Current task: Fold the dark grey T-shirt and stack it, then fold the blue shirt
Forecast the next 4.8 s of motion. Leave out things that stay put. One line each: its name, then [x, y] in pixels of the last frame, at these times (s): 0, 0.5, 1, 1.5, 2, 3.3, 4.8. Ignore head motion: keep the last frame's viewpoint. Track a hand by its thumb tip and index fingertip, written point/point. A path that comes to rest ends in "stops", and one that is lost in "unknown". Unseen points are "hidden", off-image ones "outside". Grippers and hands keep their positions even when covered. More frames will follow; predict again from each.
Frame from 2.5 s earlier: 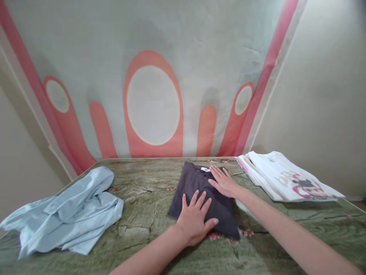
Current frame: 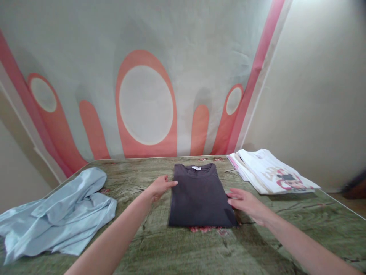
dark grey T-shirt: [200, 194] [199, 194] [204, 194] [254, 171] [277, 165] [263, 167] [263, 167]
light blue shirt: [57, 218] [57, 218] [57, 218] [57, 218] [57, 218] [57, 218] [174, 191]
left hand: [178, 182]/[172, 178] [182, 170]/[176, 169] [185, 171]/[186, 167] [220, 153]/[221, 147] [248, 146]/[242, 143] [176, 188]/[178, 186] [153, 193]/[153, 187]
right hand: [229, 199]/[227, 188] [220, 201]/[217, 198] [229, 201]/[223, 193] [274, 178]/[261, 165] [309, 167]/[304, 163] [217, 182]/[217, 174] [190, 187]/[188, 184]

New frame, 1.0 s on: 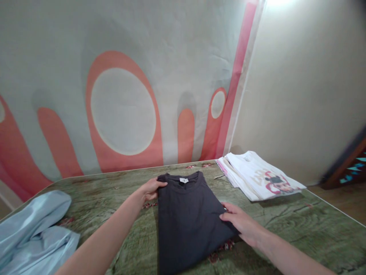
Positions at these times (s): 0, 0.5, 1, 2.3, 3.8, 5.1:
dark grey T-shirt: [190, 215] [243, 184] [266, 171] [252, 178] stops
light blue shirt: [31, 237] [31, 237] [31, 237] [31, 237] [124, 233] [150, 256]
left hand: [170, 185]/[172, 180] [207, 163]/[208, 155] [236, 152]/[230, 148] [156, 211]/[160, 206] [128, 220]/[130, 211] [175, 210]/[171, 182]
right hand: [220, 220]/[213, 208] [265, 188]/[250, 173] [296, 169]/[291, 165] [207, 194]/[207, 184] [175, 207]/[172, 202] [200, 168]/[197, 166]

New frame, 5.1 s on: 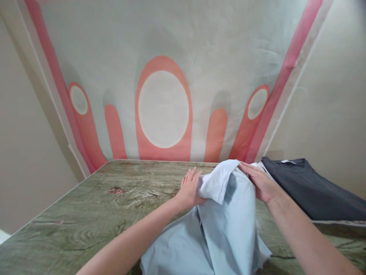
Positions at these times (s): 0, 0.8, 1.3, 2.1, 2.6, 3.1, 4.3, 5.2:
light blue shirt: [217, 225] [227, 222] [230, 212] [223, 210] [212, 207] [206, 226] [211, 213] [199, 210]
left hand: [205, 202]/[202, 176] [230, 172]/[228, 162] [209, 179]/[209, 178] [188, 185]/[189, 171] [161, 202]/[162, 199] [160, 190]/[153, 179] [171, 183]/[161, 175] [154, 184]/[148, 176]
right hand: [237, 167]/[233, 165] [228, 173]/[224, 169] [262, 155]/[258, 155] [277, 169]/[277, 164] [242, 202]/[237, 194] [218, 227]/[213, 222] [233, 184]/[232, 181] [258, 183]/[258, 183]

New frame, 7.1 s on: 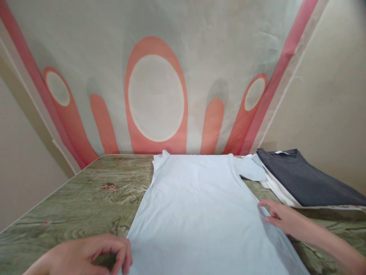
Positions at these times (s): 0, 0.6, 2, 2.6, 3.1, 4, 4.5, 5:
light blue shirt: [203, 210] [197, 207] [212, 201] [212, 207] [216, 209] [212, 194] [210, 197] [208, 197]
left hand: outside [158, 172]/[155, 174] [187, 189]/[189, 175] [144, 240]/[151, 223] [216, 270]/[207, 232] [197, 213]/[195, 194] [170, 163]/[173, 163] [175, 152]/[174, 150]
right hand: [267, 217]/[260, 207] [189, 188]/[191, 178] unknown

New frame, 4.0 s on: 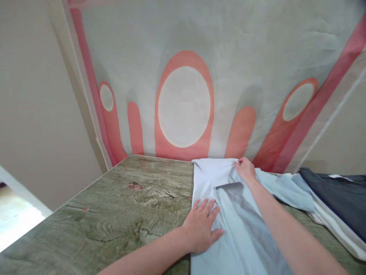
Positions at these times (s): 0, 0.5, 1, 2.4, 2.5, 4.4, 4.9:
light blue shirt: [240, 214] [236, 216] [231, 215] [246, 228] [246, 230] outside outside
left hand: [224, 234]/[221, 210] [193, 170]/[195, 170] [197, 158]/[195, 157] outside/[226, 258] outside/[225, 268] outside unknown
right hand: [236, 163]/[238, 163] [236, 172]/[238, 171] [238, 175]/[235, 170] [241, 176]/[240, 171] [241, 179]/[240, 173] outside unknown

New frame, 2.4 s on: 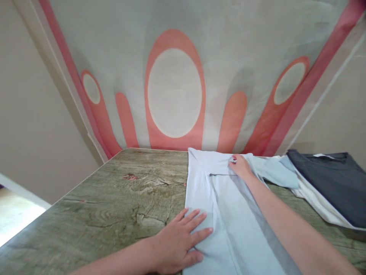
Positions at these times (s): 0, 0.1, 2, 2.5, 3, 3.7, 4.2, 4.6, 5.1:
light blue shirt: [234, 206] [234, 208] [250, 241] [252, 250] [254, 260] [252, 247] [246, 236] [240, 222] [226, 214]
left hand: [203, 259]/[213, 232] [201, 264]/[212, 239] outside unknown
right hand: [232, 162]/[231, 157] [232, 164]/[231, 158] [262, 262]/[247, 250] unknown

